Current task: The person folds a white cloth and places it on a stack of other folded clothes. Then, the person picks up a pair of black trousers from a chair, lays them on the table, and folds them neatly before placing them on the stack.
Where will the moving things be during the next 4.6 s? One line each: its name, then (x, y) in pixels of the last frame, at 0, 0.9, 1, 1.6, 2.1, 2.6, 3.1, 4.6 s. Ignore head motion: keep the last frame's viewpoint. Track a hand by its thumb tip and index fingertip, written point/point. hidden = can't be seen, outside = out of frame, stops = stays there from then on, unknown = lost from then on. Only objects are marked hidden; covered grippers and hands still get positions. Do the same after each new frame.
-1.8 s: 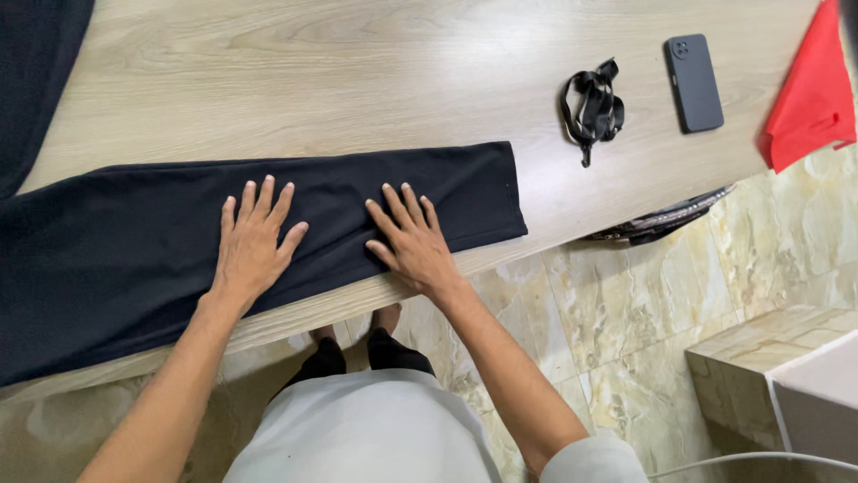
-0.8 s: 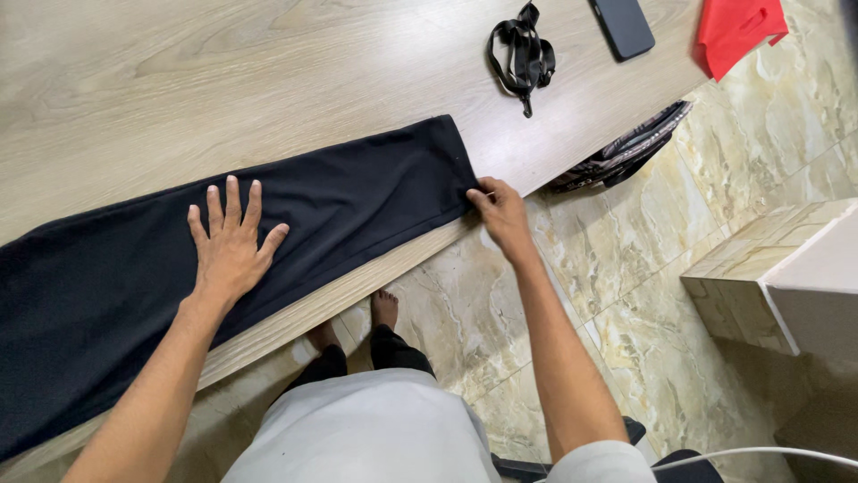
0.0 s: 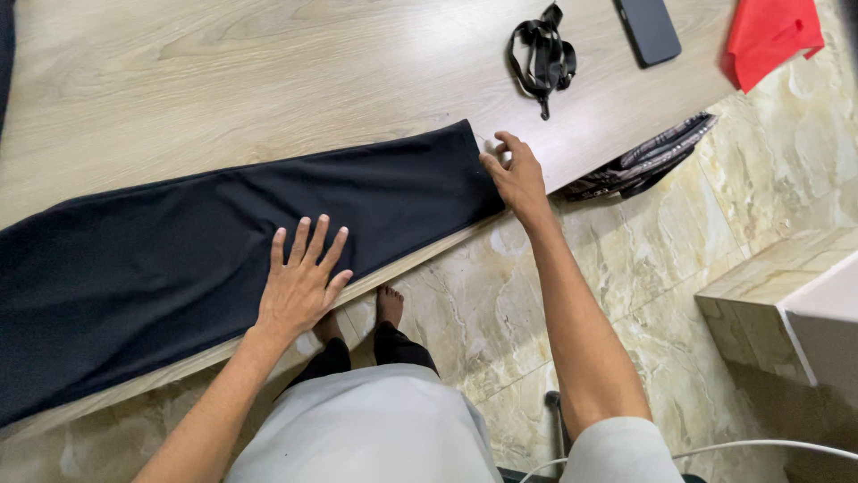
black trousers: (181, 268) (112, 269) (106, 268) (64, 276) (64, 276) (64, 276) (64, 276) (40, 288)
left hand: (351, 276)/(345, 231) (270, 259)/(241, 222) (247, 260)/(223, 222) (207, 246)/(172, 203) (214, 244)/(178, 203) (216, 243)/(177, 202) (178, 270)/(135, 237) outside
right hand: (484, 156)/(498, 136) (460, 129)/(462, 121) (456, 128)/(456, 115) (393, 187)/(399, 141) (407, 186)/(422, 145) (436, 173)/(450, 136) (398, 170)/(413, 125) (513, 177)/(514, 170)

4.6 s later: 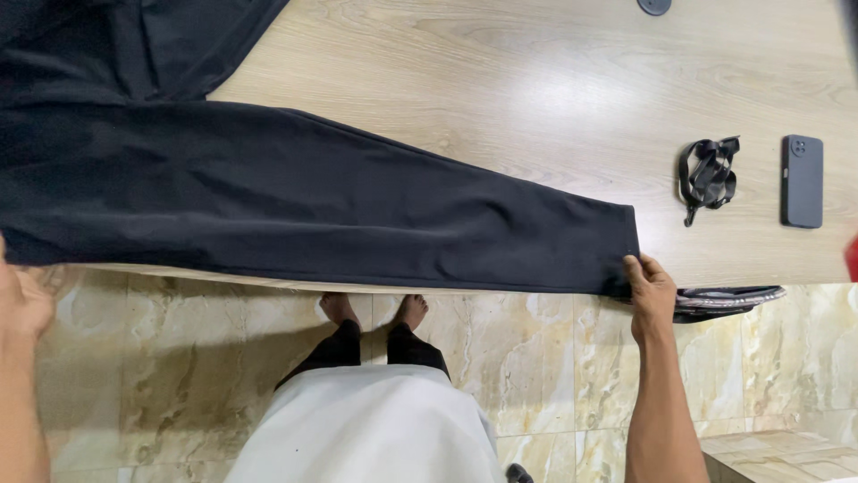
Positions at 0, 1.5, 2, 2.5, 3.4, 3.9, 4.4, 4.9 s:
black trousers: (228, 174) (170, 193) (166, 186) (187, 156) (201, 156) stops
left hand: (3, 240)/(16, 245) (33, 253)/outside (29, 261)/(46, 265) (153, 187)/(157, 179) (271, 171)/(259, 122) (310, 197)/(304, 151) (282, 184)/(270, 140) (219, 215)/(190, 175)
right hand: (627, 257)/(627, 251) (333, 141)/(343, 131) (356, 134)/(372, 128) (458, 187)/(476, 163) (539, 217)/(576, 193) (540, 214)/(578, 190) (541, 210)/(583, 198) (488, 209)/(527, 183)

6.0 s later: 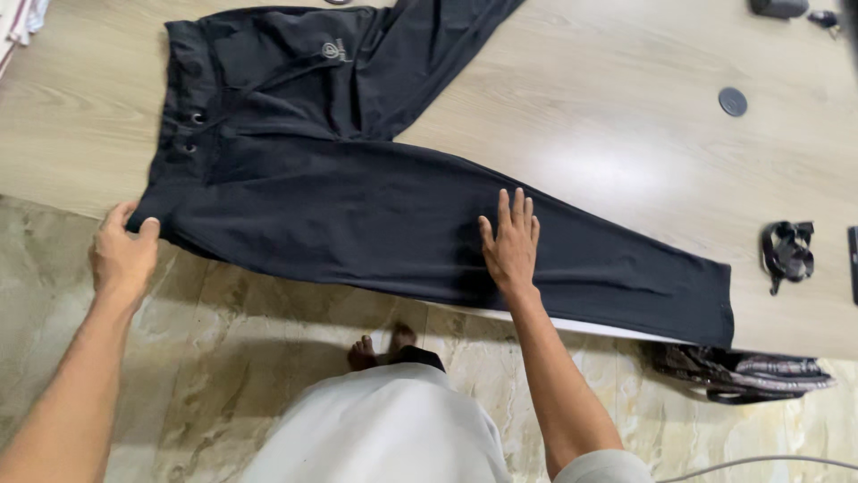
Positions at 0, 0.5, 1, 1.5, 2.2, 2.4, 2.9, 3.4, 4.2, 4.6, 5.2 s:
black trousers: (369, 181) (358, 178) (319, 156) (340, 159) (363, 178) (359, 177) (354, 175) (395, 173) (304, 201) stops
left hand: (152, 223)/(134, 208) (125, 187)/(127, 176) (144, 94)/(154, 90) (171, 91)/(179, 90) (216, 70)/(235, 75) (220, 66)/(240, 69) (211, 57)/(232, 63) (234, 81)/(244, 69) (339, 203)/(356, 188) (444, 215)/(461, 203) (521, 221)/(535, 212)
right hand: (482, 218)/(505, 190) (240, 220)/(236, 201) (92, 246)/(90, 225) (112, 238)/(121, 237) (156, 253)/(166, 246) (159, 269)/(158, 271) (150, 292)/(145, 302) (127, 317)/(143, 298) (291, 393)/(315, 374) (410, 405)/(438, 390) (603, 346)/(624, 339)

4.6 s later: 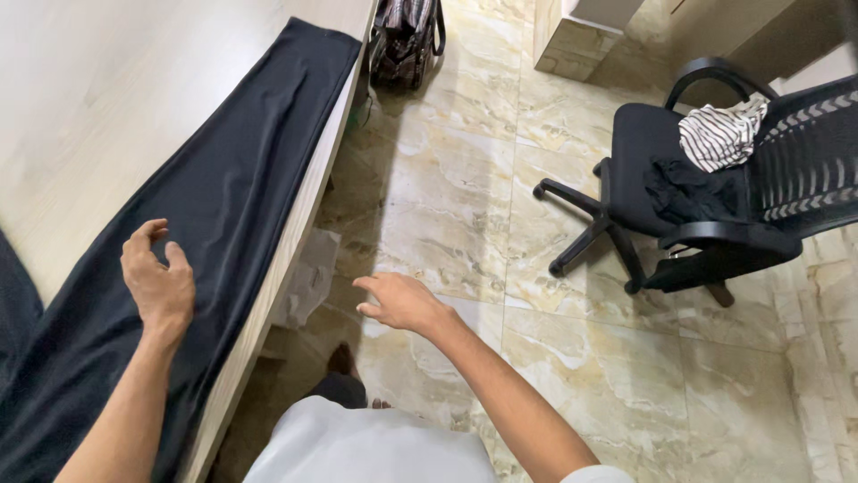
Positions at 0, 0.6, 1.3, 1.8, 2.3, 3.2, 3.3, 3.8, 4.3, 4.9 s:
left hand: (172, 247)/(161, 227) (211, 170)/(204, 154) (254, 169)/(217, 152) (251, 163)/(221, 157) (323, 194)/(279, 182) (230, 297)/(175, 313) (230, 304)/(170, 329) (210, 312)/(171, 324) (206, 283)/(148, 292) (228, 214)/(182, 216)
right hand: (362, 310)/(358, 284) (350, 132)/(349, 113) (314, 59)/(306, 27) (297, 61)/(285, 27) (290, 86)/(266, 56) (196, 251)/(152, 242) (188, 253)/(141, 242) (194, 267)/(151, 249) (227, 172)/(195, 146) (266, 122)/(244, 92)

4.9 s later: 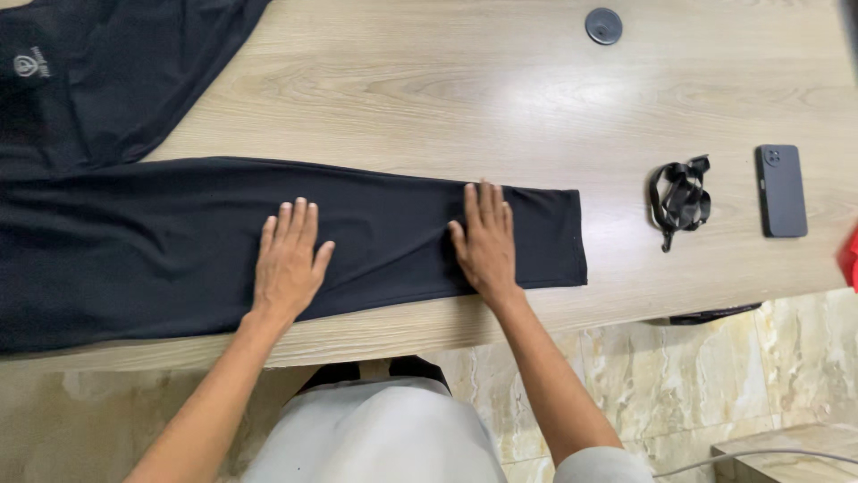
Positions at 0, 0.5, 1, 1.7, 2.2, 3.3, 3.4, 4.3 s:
left hand: (332, 244)/(311, 205) (380, 249)/(363, 203) (384, 245)/(367, 197) (390, 256)/(375, 204) (407, 286)/(415, 248) (428, 275)/(429, 232) stops
right hand: (455, 222)/(475, 186) (529, 223)/(553, 195) (448, 260)/(462, 218) (490, 300)/(498, 258) (501, 242)/(514, 206) (530, 203)/(559, 172) (534, 200)/(567, 174) (473, 228)/(495, 191)

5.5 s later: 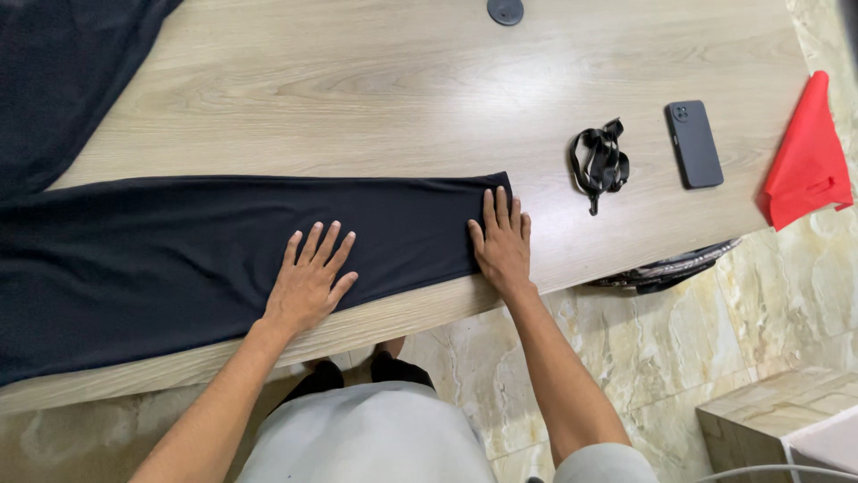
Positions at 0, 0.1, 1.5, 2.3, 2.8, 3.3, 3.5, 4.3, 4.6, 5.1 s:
black trousers: (141, 255) (141, 255) (17, 194) (51, 182) (36, 197) (66, 207) (57, 207) (26, 188) (30, 191) (56, 193)
left hand: (352, 276)/(350, 234) (345, 277)/(344, 238) (125, 133)/(115, 112) (156, 147)/(158, 139) (146, 164)/(132, 129) (148, 170)/(133, 131) (145, 171)/(135, 138) (150, 178)/(145, 155) stops
right hand: (470, 222)/(488, 191) (462, 218)/(481, 189) (289, 192)/(311, 156) (292, 184)/(309, 152) (198, 81)/(218, 66) (194, 56)/(207, 66) (210, 45)/(204, 55) outside outside (420, 80)/(434, 71)

